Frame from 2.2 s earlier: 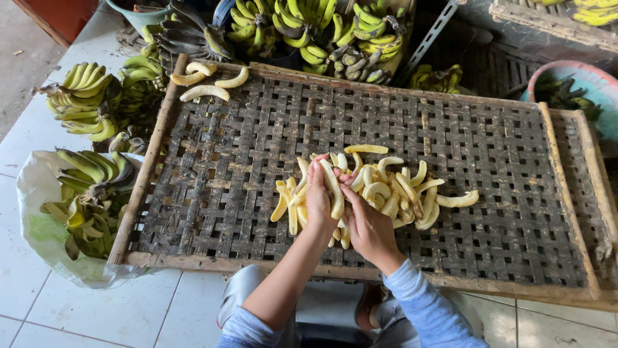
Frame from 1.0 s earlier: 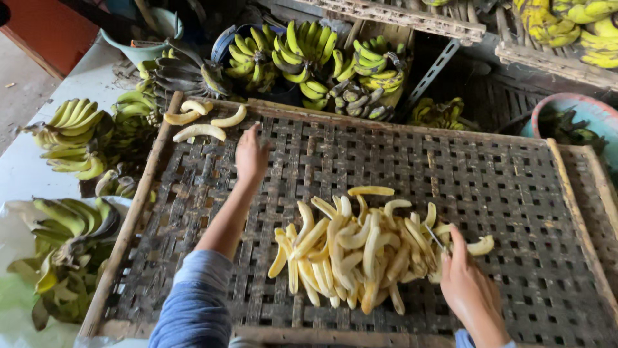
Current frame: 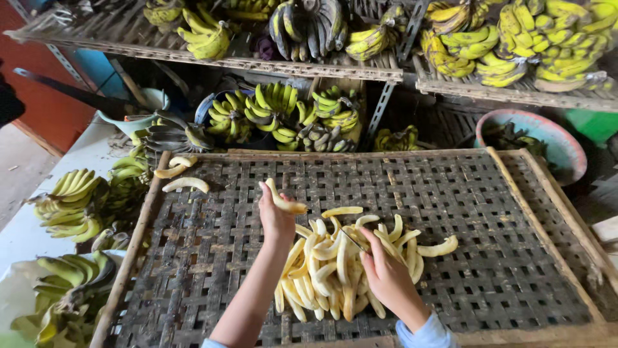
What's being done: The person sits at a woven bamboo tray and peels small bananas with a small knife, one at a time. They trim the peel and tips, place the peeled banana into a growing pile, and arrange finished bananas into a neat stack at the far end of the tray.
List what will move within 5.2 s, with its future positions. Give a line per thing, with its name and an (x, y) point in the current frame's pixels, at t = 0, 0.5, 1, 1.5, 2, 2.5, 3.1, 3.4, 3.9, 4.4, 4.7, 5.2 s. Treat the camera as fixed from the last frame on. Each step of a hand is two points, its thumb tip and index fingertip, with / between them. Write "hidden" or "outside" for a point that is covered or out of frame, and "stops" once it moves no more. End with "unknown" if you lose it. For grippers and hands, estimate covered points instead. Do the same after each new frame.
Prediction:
small knife with teal handle: (355, 242) (311, 247) (294, 263) hidden hidden hidden hidden hidden (409, 252) (413, 275) (389, 258) (342, 247)
curved peeled banana: (282, 201) (293, 230) (270, 231) (283, 240) (284, 244) (296, 251) (308, 261) (334, 255) hidden hidden hidden hidden
long peeled banana: (186, 183) (186, 183) (186, 183) (186, 183) (186, 183) (186, 183) (186, 183) (186, 183) (186, 183) (186, 185) (217, 179) (289, 244)
left hand: (259, 183)/(270, 183) (275, 212)/(286, 213) (247, 220)/(269, 219) (258, 230)/(283, 229) (265, 224)/(273, 224) (277, 231)/(286, 232) (307, 240)/(308, 239) (313, 242)/(332, 234) (215, 185)/(207, 167) (188, 190)/(175, 176) (212, 182)/(206, 178) (285, 235)/(275, 213)
right hand: (362, 254)/(362, 228) (316, 256)/(311, 238) (306, 273)/(297, 249) (313, 266)/(305, 245) (311, 268)/(303, 248) (311, 265)/(304, 242) (319, 258)/(313, 239) (364, 253)/(350, 228) (422, 268)/(425, 241) (424, 290)/(423, 258) (400, 271)/(401, 242) (345, 257)/(338, 238)

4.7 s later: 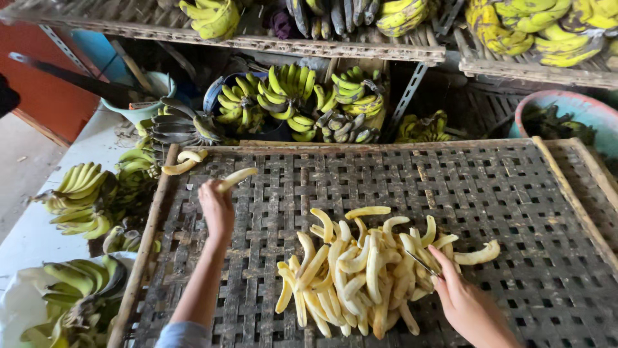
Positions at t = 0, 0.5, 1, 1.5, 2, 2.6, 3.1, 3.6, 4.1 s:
small knife with teal handle: (423, 264) (375, 256) (333, 288) (328, 287) hidden hidden hidden hidden (420, 234)
long peeled banana: (235, 178) (332, 281) (300, 259) (294, 263) (304, 269) (319, 286) (326, 288) (332, 284) hidden
left hand: (228, 178)/(221, 175) (314, 248)/(302, 220) (271, 234)/(264, 219) (267, 236)/(265, 221) (261, 236)/(282, 219) (283, 236)/(296, 239) (307, 232)/(317, 240) (327, 233)/(338, 232) (349, 204)/(337, 187)
right hand: (436, 280)/(437, 247) (378, 268)/(370, 246) (346, 298)/(335, 277) (343, 296)/(332, 273) (343, 288)/(333, 267) (338, 286)/(328, 263) (339, 276)/(335, 252) (348, 259)/(349, 242) (427, 244)/(434, 216)

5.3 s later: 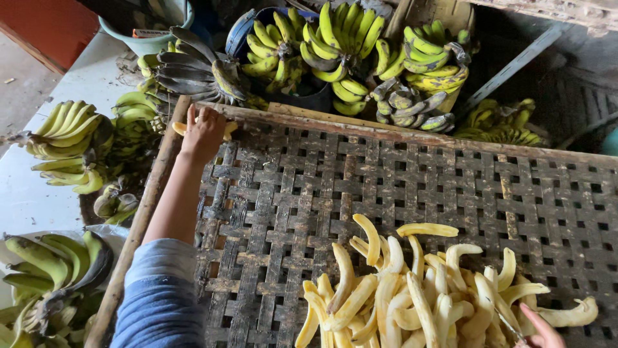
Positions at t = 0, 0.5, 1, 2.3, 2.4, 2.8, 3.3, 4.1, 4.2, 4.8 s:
small knife with teal handle: (511, 327) (501, 319) (454, 306) (410, 329) (411, 325) (401, 315) hidden hidden hidden hidden
pair of peeled bananas: (204, 130) (264, 156) (426, 315) (398, 300) (401, 301) (403, 287) (416, 301) (430, 314) (427, 311) (433, 301)
left hand: (222, 123)/(224, 109) (256, 136)/(263, 133) (391, 224)/(408, 222) (350, 222)/(344, 207) (352, 221)/(345, 206) (371, 218)/(371, 205) (387, 230)/(391, 219) (407, 230)/(429, 234) (405, 232)/(428, 237) (412, 238)/(430, 247)
right hand: (505, 327)/(513, 287) (510, 335)/(524, 297) (465, 329)/(463, 297) (428, 347)/(422, 315) (429, 345)/(423, 313) (426, 334)/(425, 301) (429, 318)/(429, 290) (442, 284)/(439, 254) (444, 284)/(442, 252) (465, 277)/(479, 239)

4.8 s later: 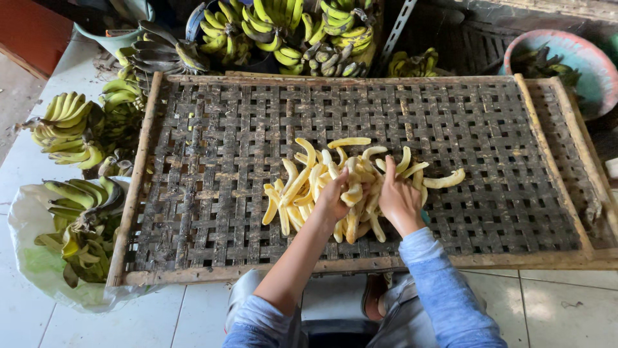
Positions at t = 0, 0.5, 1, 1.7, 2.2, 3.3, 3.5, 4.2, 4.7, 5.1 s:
small knife with teal handle: hidden hidden (338, 195) hidden hidden (354, 157) (366, 170) (481, 168) (436, 140) (288, 180)
pair of peeled bananas: (352, 189) (323, 160) (311, 168) (316, 175) (337, 186) (343, 192) (352, 211) (437, 209) (400, 193) (394, 201)
left hand: (347, 162)/(362, 169) (331, 154)/(328, 150) (285, 151)/(296, 140) (291, 155)/(303, 152) (322, 158)/(335, 157) (355, 165)/(357, 165) (367, 178)/(375, 179) (453, 179)/(453, 182) (406, 167)/(405, 171) (398, 173)/(399, 175)
right hand: (390, 186)/(395, 156) (379, 177)/(383, 159) (344, 205)/(337, 187) (342, 206)/(338, 184) (348, 194)/(345, 171) (364, 172)/(363, 147) (369, 183)/(373, 153) (478, 169)/(495, 156) (439, 128)/(443, 122) (285, 187)/(288, 178)

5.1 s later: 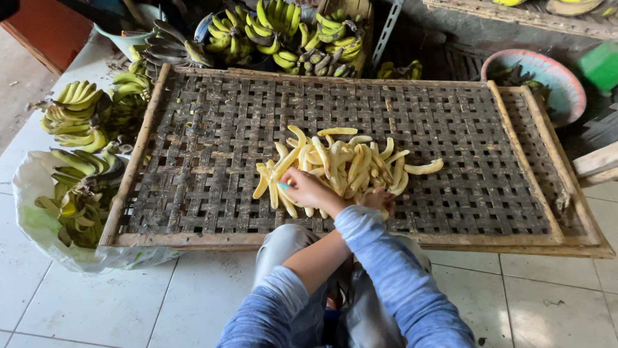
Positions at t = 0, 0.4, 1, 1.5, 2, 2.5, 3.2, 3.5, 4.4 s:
small knife with teal handle: (283, 186) (231, 175) stops
pair of peeled bananas: (383, 209) (389, 198) (423, 172) (418, 172) (443, 178) (460, 169) (424, 136) (473, 180) (478, 182)
left hand: (387, 182)/(388, 184) (378, 163)/(397, 169) (425, 143)/(432, 148) (422, 146)/(422, 148) (445, 176)/(445, 173) (464, 171)/(459, 170) (433, 133)/(429, 133) (485, 179)/(475, 179) (495, 183)/(482, 182)
right hand: (280, 190)/(283, 183) (309, 157)/(311, 137) (451, 120)/(454, 109) (459, 165)/(455, 159) (443, 180)/(443, 170) (465, 176)/(468, 158) (408, 175)/(408, 157) (414, 170)/(407, 153) (420, 166)/(412, 156)

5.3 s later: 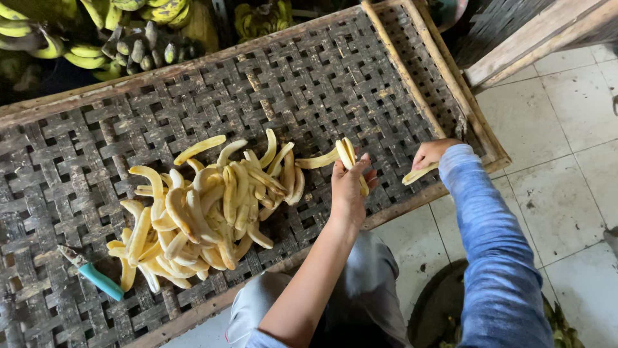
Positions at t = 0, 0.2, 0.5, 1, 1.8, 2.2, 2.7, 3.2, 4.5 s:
pair of peeled bananas: (349, 159) (346, 160) (346, 159) (349, 157) (351, 152) (362, 147) (365, 148) (357, 145) (348, 128)
peeled banana half: (419, 174) (420, 177) (421, 178) (405, 166) stops
curved peeled banana half: (316, 161) (316, 161) (316, 161) (316, 161) (316, 161) (316, 161) (315, 154) (399, 151) (411, 152)
slender peeled banana slice: (280, 158) (280, 158) (280, 158) (280, 158) (280, 158) (280, 158) (280, 158) (280, 158) (273, 143)
left hand: (365, 158)/(356, 152) (361, 158)/(354, 152) (361, 157)/(354, 151) (353, 150)/(359, 153) (355, 144)/(358, 143) (367, 142)/(370, 141) (372, 145)/(372, 145) (363, 141)/(366, 140) (357, 128)/(357, 129)
right hand: (409, 175)/(407, 174) (408, 182)/(402, 181) (411, 184)/(405, 181) (383, 137)/(372, 136) (407, 147)/(410, 142) (369, 135)/(364, 120) (297, 164)/(290, 151) (404, 137)/(401, 131) (276, 146)/(268, 135)

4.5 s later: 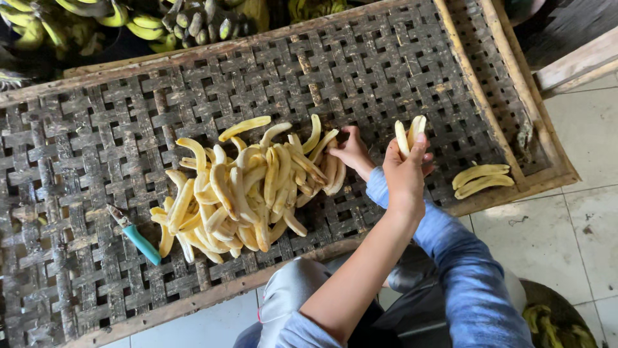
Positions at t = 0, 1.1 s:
slender peeled banana slice: (324, 142) (361, 142)
right hand: (329, 146)/(322, 133) (372, 139)/(371, 115)

